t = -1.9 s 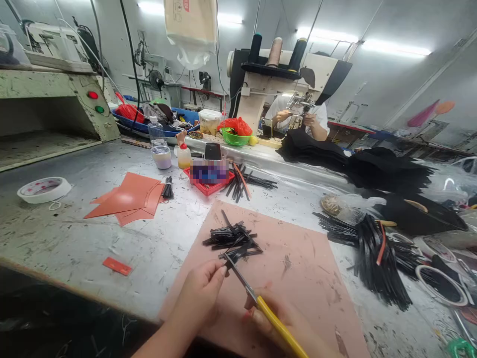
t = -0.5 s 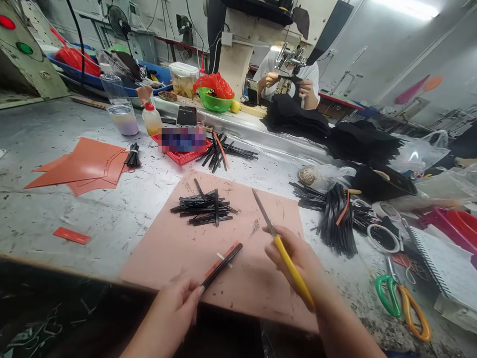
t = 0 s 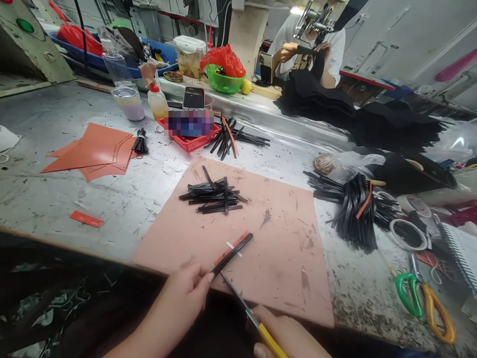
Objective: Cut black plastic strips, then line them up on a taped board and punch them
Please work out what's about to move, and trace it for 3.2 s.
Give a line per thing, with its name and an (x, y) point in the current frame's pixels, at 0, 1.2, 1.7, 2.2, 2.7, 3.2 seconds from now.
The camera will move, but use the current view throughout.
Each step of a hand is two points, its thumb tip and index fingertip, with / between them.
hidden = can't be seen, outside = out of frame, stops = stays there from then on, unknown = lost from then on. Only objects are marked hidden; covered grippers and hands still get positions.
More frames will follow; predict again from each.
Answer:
yellow-handled scissors: (259, 326) hidden (254, 322) (252, 322) (246, 278) (236, 259)
bunch of long black plastic strips: (227, 260) (225, 258) (227, 258) (227, 259) (223, 227) (204, 236)
left hand: (214, 273)/(208, 291) (213, 272)/(206, 289) (213, 273)/(207, 289) (213, 273)/(208, 289) (212, 239)/(212, 252) (205, 238)/(201, 251)

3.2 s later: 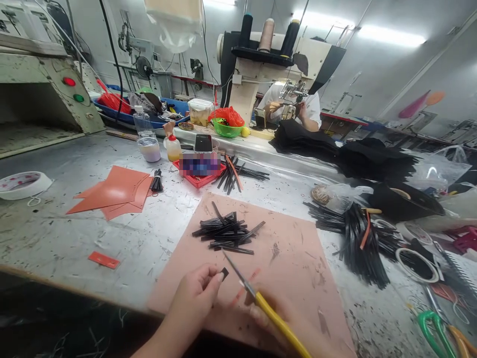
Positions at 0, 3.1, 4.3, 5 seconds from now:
yellow-handled scissors: (258, 297) (274, 332) (286, 266) (319, 347)
bunch of long black plastic strips: (224, 272) (246, 268) (246, 308) (245, 298)
left hand: (226, 275)/(222, 289) (238, 282)/(235, 299) (225, 324)/(223, 341) (231, 316)/(223, 343)
right hand: (248, 313)/(244, 308) (268, 357)/(252, 332) (276, 282)/(267, 262) outside/(291, 336)

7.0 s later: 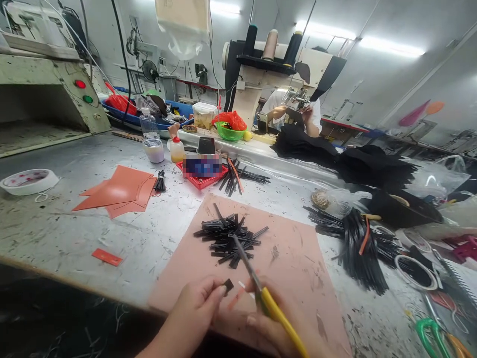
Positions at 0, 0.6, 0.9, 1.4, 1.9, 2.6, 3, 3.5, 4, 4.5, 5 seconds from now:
yellow-handled scissors: (264, 292) (276, 268) (303, 271) outside outside (267, 322) (260, 300) (288, 269) (308, 280) outside hidden
bunch of long black plastic strips: (227, 285) (245, 306) (245, 298) (246, 300) (247, 299) (236, 270) (224, 275) (246, 306) (246, 297) stops
left hand: (228, 286)/(225, 304) (226, 325)/(218, 350) (232, 319)/(224, 344) (232, 320)/(224, 345) (232, 320)/(225, 345) (234, 279)/(223, 297) (225, 276)/(218, 295) (226, 324)/(230, 330) (234, 317)/(224, 341) stops
right hand: (246, 316)/(243, 296) (277, 276)/(263, 258) (290, 275)/(287, 259) outside outside (260, 337)/(250, 329) (248, 316)/(244, 311) (279, 287)/(269, 266) (293, 281)/(290, 267) outside unknown

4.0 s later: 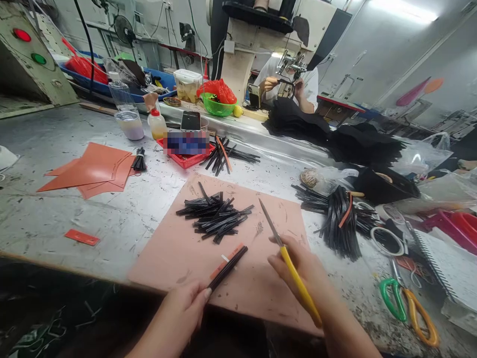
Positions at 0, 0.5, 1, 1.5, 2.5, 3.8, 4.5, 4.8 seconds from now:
yellow-handled scissors: (285, 253) (256, 341) hidden hidden (250, 279) (290, 310) (249, 335) (249, 337)
bunch of long black plastic strips: (225, 271) (225, 272) (226, 271) (222, 246) (228, 302) (224, 273) stops
left hand: (212, 289)/(202, 310) (212, 288)/(205, 309) (211, 286)/(205, 307) (215, 255)/(214, 271) (225, 303)/(224, 318) (209, 286)/(199, 309) (210, 288)/(210, 307) (210, 289)/(209, 308)
right hand: (270, 254)/(269, 242) outside/(240, 352) unknown

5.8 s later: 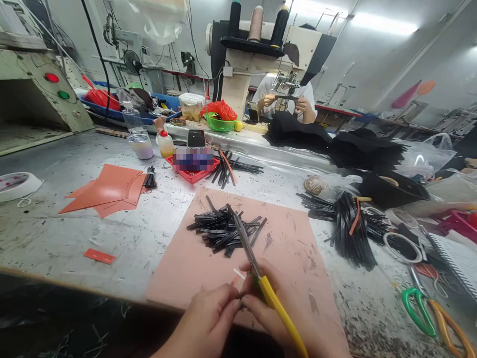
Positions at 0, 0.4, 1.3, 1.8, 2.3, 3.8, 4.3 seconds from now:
yellow-handled scissors: (262, 281) (280, 259) outside (270, 357) (270, 357) (242, 275) (254, 270)
bunch of long black plastic strips: (240, 298) (239, 298) (241, 285) (243, 284) (243, 284) (205, 239) (230, 288)
left hand: (238, 295)/(241, 311) (217, 309)/(216, 328) (228, 298)/(226, 321) (227, 299)/(229, 318) (225, 300)/(227, 319) (215, 245)/(208, 260) (237, 283)/(232, 302)
right hand: (246, 301)/(239, 273) (270, 275)/(259, 256) outside outside outside (232, 287)/(232, 292) (238, 293)/(234, 261)

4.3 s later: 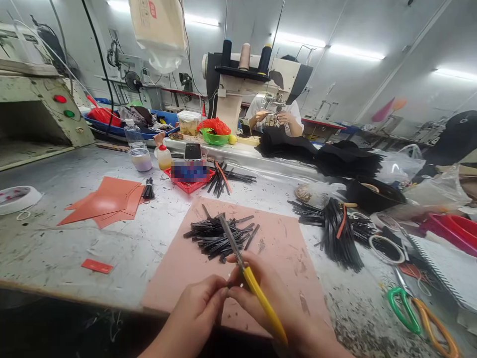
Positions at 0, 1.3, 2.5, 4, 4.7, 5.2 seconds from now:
yellow-handled scissors: (247, 271) (295, 262) (264, 357) (267, 261) (282, 253) outside
bunch of long black plastic strips: (226, 289) (235, 291) (237, 291) (235, 294) (236, 289) (236, 290)
left hand: (231, 284)/(228, 303) (222, 307)/(214, 332) (221, 310)/(216, 334) (220, 308)/(225, 318) (221, 302)/(214, 330) (221, 303)/(214, 333)
right hand: (233, 294)/(229, 264) (280, 267)/(277, 253) outside (260, 278)/(248, 259) (272, 259)/(268, 245) outside

